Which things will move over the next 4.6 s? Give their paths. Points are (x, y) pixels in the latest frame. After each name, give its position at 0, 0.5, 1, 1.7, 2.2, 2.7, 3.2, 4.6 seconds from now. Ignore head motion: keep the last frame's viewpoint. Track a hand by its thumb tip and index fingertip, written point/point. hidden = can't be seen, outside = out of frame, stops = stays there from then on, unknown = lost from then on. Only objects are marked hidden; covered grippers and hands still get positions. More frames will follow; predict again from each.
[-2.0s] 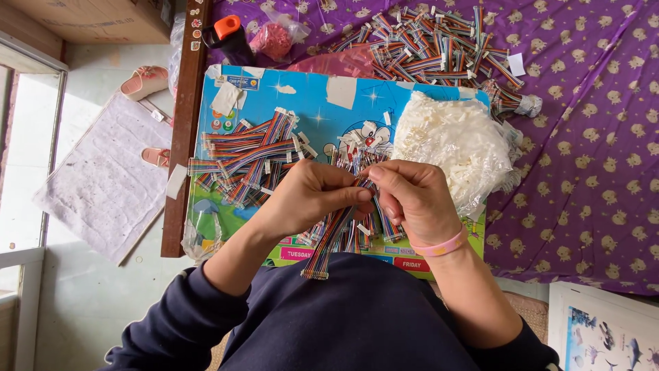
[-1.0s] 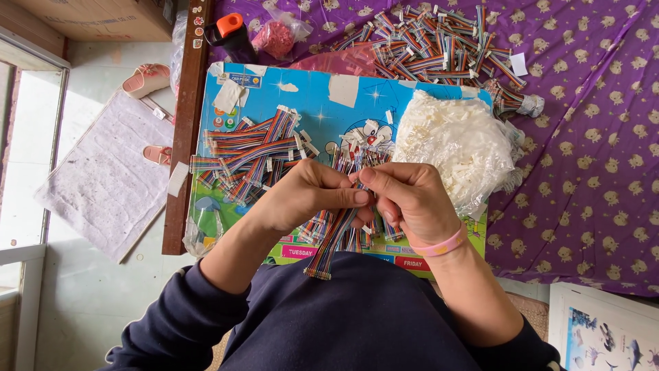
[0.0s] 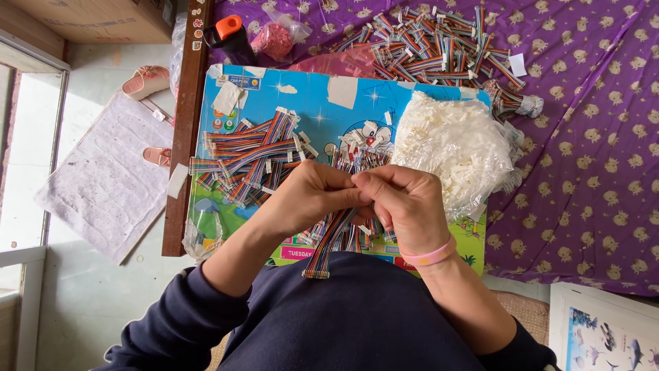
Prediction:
rainbow ribbon cable: (331, 233) (327, 209) (322, 227) (320, 219) (306, 219) (307, 215) stops
small white connector housing: hidden hidden (371, 188) (371, 195) (371, 200) (370, 204) (368, 200) (358, 201)
left hand: (372, 195)/(372, 208) (356, 180)/(361, 186) (361, 215)/(362, 224) (360, 207)/(360, 218) (353, 218)/(350, 225) (355, 214)/(356, 222) (354, 207)/(354, 217) (349, 205)/(348, 221)
right hand: (359, 176)/(356, 178) (377, 160)/(366, 153) (377, 178)/(368, 178) (374, 202)/(365, 186) (375, 207)/(366, 193) (379, 208)/(365, 195) (374, 207)/(364, 194) (357, 209)/(356, 202)

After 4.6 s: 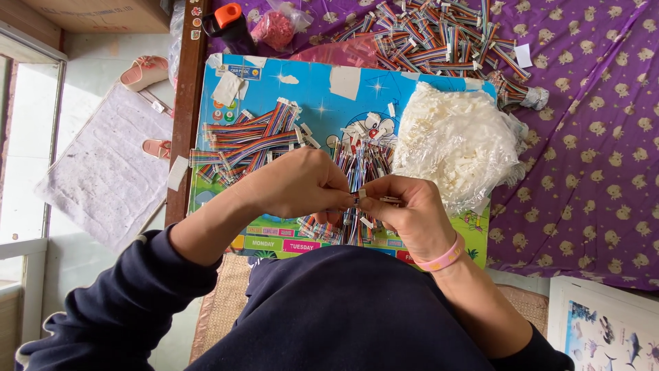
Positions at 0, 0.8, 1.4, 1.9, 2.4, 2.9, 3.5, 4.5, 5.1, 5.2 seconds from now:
rainbow ribbon cable: (307, 204) (307, 192) (303, 187) (305, 185) (265, 144) (266, 153) stops
rainbow ribbon cable: hidden hidden hidden hidden hidden hidden (342, 150) (343, 207) (345, 221) (343, 217)
small white connector housing: (361, 194) (364, 184) (367, 180) (371, 179) (303, 129) (304, 145) stops
left hand: (353, 198)/(351, 214) (354, 192)/(346, 201) (356, 202)/(343, 207) (361, 196)/(348, 201) (288, 144)/(285, 135) (317, 190)/(304, 203) (350, 197)/(341, 218) (376, 173)/(374, 184) (382, 190)/(381, 206) (376, 185)/(375, 200)
right hand: (360, 202)/(359, 195) (367, 192)/(363, 187) (378, 185)/(372, 180) (376, 187)/(371, 182) (392, 160)/(383, 164) (358, 190)/(347, 197) (352, 209)/(346, 211) (383, 170)/(378, 194) (383, 167)/(371, 168) (389, 166)/(373, 167)

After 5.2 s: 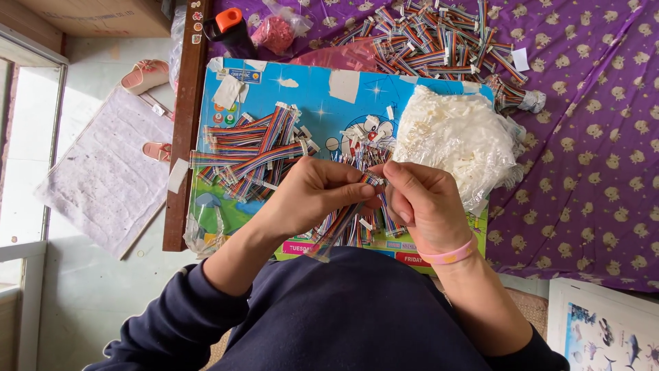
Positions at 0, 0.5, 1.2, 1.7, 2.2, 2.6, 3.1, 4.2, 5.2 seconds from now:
rainbow ribbon cable: (343, 220) (330, 202) (327, 224) (311, 226) (308, 222) (307, 218) (308, 218) (309, 219) (307, 206)
small white connector housing: hidden (386, 185) (375, 197) (368, 206) (370, 206) (370, 206) (369, 205) (365, 208) (355, 196)
left hand: (376, 188)/(375, 203) (357, 176)/(362, 185) (365, 217)/(366, 224) (359, 223)/(360, 229) (358, 218)/(360, 222) (357, 216)/(357, 220) (356, 215)/(356, 221) (346, 216)/(347, 230) (346, 201)/(339, 210)
right hand: (388, 169)/(373, 170) (387, 185)/(372, 165) (369, 205)/(358, 193) (376, 211)/(364, 200) (378, 210)/(368, 199) (377, 209)/(368, 199) (373, 209)/(367, 204) (363, 212)/(361, 209) (359, 203)/(356, 198)

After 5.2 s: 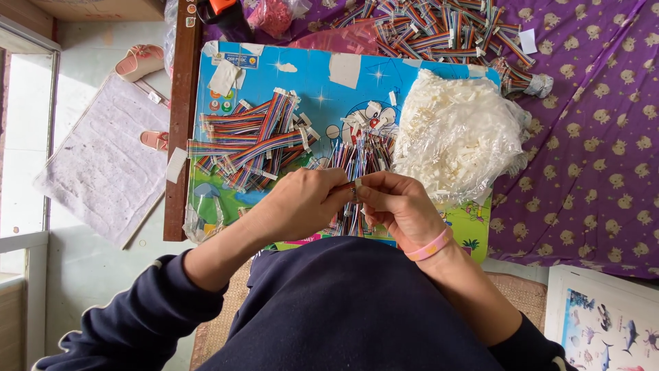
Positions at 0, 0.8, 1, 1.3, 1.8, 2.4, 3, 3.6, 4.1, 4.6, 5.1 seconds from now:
rainbow ribbon cable: (307, 196) (253, 153) stops
rainbow ribbon cable: hidden hidden hidden (355, 173) (354, 162) (366, 134) (347, 139) (348, 208) (347, 213) (333, 193) (337, 220)
small white connector housing: (357, 185) (286, 133) stops
left hand: (347, 190)/(340, 200) (343, 200)/(316, 203) (344, 200)/(324, 202) (352, 186)/(344, 200) (354, 179)/(348, 192) (373, 190)/(368, 198) (366, 148)/(365, 166) (373, 181)/(370, 192) (379, 184)/(379, 193) (364, 158)/(365, 169) (378, 209)/(375, 219)
right hand: (360, 192)/(358, 187) (370, 177)/(362, 179) (369, 184)/(363, 190) (356, 202)/(363, 224) (366, 192)/(366, 220) (366, 195)/(361, 206) (363, 204)/(369, 222) (381, 161)/(372, 166) (384, 156)/(378, 168) (397, 166)/(380, 142) (379, 192)/(363, 156)

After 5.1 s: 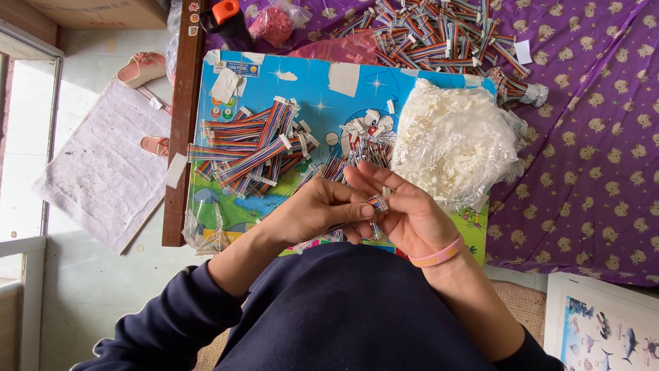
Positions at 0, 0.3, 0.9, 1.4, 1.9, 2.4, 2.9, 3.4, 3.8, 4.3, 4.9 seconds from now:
rainbow ribbon cable: (335, 227) (336, 229) (325, 230) (324, 235) (318, 230) (316, 226) (315, 222) (318, 217) (317, 217) (315, 216) (316, 211)
small white connector housing: (386, 194) (380, 197) (360, 203) (374, 222) (381, 215) (380, 212) (380, 209) (382, 206) (380, 206) stops
left hand: (375, 216)/(373, 226) (376, 215)/(375, 225) (366, 221)/(366, 231) (365, 229)/(369, 237) (364, 228)/(366, 236) (364, 224)/(366, 232) (366, 220)/(368, 232) stops
right hand: (376, 200)/(361, 164) (381, 182)/(372, 156) (379, 209)/(370, 196) (372, 220)/(357, 209) (387, 221)/(380, 205) (387, 214)/(378, 204) (388, 212)/(377, 201) (389, 210)/(378, 198) (386, 209)/(377, 199) (386, 210)/(377, 197) (382, 206)/(376, 205)

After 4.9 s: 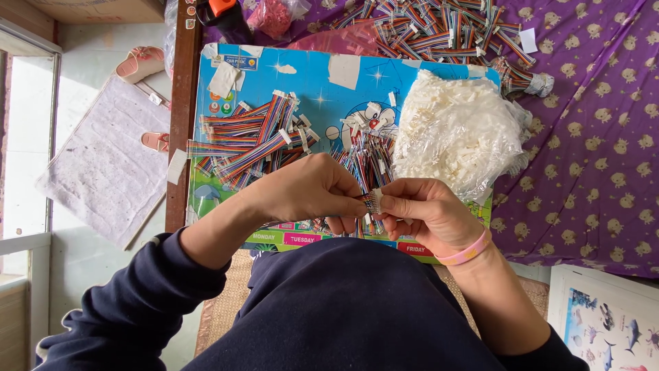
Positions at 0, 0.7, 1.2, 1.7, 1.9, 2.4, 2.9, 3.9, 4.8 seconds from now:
rainbow ribbon cable: (314, 209) (313, 202) (318, 194) (261, 151) (254, 154) stops
rainbow ribbon cable: hidden hidden hidden hidden (378, 184) (369, 164) (358, 137) (355, 213) (353, 215)
small white connector housing: (377, 200) (375, 191) (378, 185) (294, 132) (286, 132) stops
left hand: (366, 212)/(367, 219) (361, 203)/(361, 220) (363, 193)/(362, 213) (297, 154)/(297, 127) (342, 181)/(341, 176) (382, 197)/(380, 202) (382, 183)/(388, 197) (389, 181)/(385, 195) (388, 184)/(385, 196)
right hand: (383, 201)/(377, 201) (375, 196)/(372, 198) (373, 193)/(373, 195) (369, 219)/(388, 228) (390, 225)/(396, 226) (383, 204)/(375, 214) (380, 199)/(376, 203) (390, 155)/(384, 166) (395, 155)/(385, 170)

